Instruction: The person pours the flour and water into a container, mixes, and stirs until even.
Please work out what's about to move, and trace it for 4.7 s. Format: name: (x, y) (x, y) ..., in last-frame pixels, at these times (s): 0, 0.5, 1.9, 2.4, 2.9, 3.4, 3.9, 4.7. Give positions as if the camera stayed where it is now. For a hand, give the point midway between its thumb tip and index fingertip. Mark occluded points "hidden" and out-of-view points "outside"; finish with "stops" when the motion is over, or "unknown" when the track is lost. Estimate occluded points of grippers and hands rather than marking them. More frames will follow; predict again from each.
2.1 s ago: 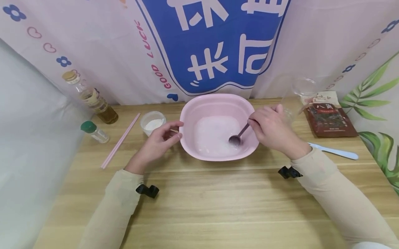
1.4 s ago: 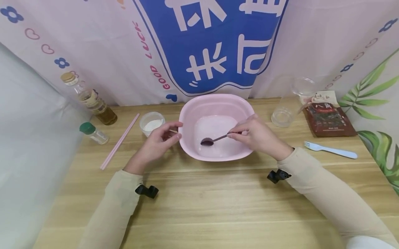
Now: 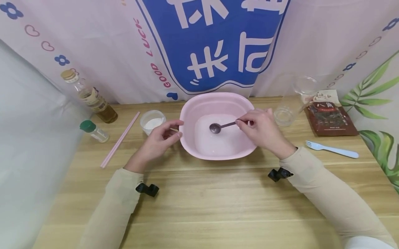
small dark brown spoon: (224, 126) (233, 121) (233, 119) (222, 131) (213, 146) (223, 135) (238, 117) (220, 140)
right hand: (231, 124) (235, 121) (234, 123) (225, 134) (221, 146) (231, 133) (240, 120) (227, 137)

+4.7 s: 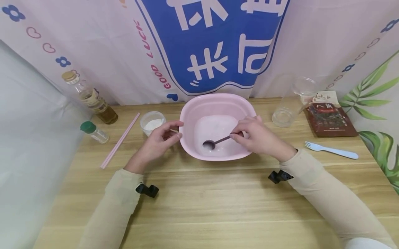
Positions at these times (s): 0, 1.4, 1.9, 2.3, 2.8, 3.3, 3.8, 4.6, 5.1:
small dark brown spoon: (219, 141) (217, 143) (220, 134) (237, 121) (219, 129) (219, 145) (232, 127) (227, 135) (224, 147)
right hand: (227, 138) (222, 143) (225, 135) (238, 125) (223, 132) (228, 142) (238, 129) (233, 137) (233, 143)

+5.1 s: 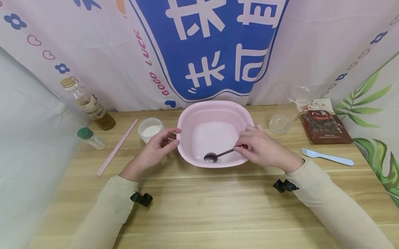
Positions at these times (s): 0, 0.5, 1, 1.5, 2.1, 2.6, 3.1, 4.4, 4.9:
small dark brown spoon: (221, 154) (232, 134) (219, 149) (225, 138) (227, 131) (217, 134) (233, 127) (222, 141) (238, 129)
right hand: (230, 150) (238, 135) (227, 149) (233, 138) (234, 133) (223, 136) (236, 132) (230, 141) (241, 132)

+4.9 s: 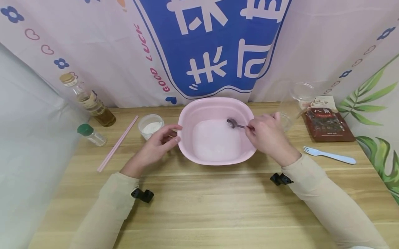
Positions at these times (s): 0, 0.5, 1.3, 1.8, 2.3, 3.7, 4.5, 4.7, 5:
small dark brown spoon: (239, 126) (239, 143) (232, 132) (232, 130) (216, 150) (213, 138) (221, 147) (225, 137) (235, 127)
right hand: (243, 129) (246, 142) (241, 133) (235, 134) (226, 149) (221, 141) (232, 145) (234, 138) (242, 129)

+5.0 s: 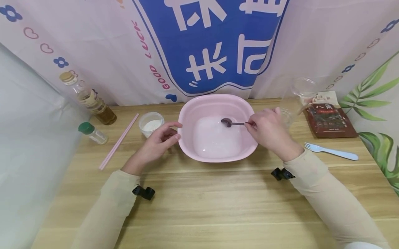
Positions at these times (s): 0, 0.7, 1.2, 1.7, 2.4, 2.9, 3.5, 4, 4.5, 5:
small dark brown spoon: (236, 124) (222, 138) (222, 148) (241, 127) (223, 139) (215, 141) (224, 127) (225, 121) (220, 130) (224, 145)
right hand: (242, 125) (230, 138) (231, 144) (248, 128) (230, 142) (225, 141) (232, 129) (232, 125) (229, 133) (234, 141)

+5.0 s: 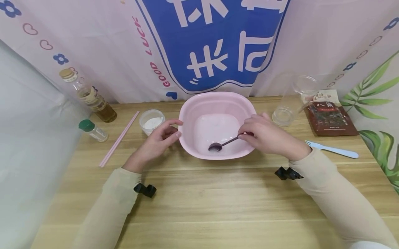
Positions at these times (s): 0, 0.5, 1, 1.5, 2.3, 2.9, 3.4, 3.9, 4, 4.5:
small dark brown spoon: (225, 143) (238, 129) (235, 128) (233, 129) (237, 124) (230, 124) (223, 135) (235, 126) (238, 123) (227, 126)
right hand: (234, 139) (245, 127) (245, 124) (241, 125) (244, 121) (239, 122) (231, 132) (243, 122) (245, 121) (234, 127)

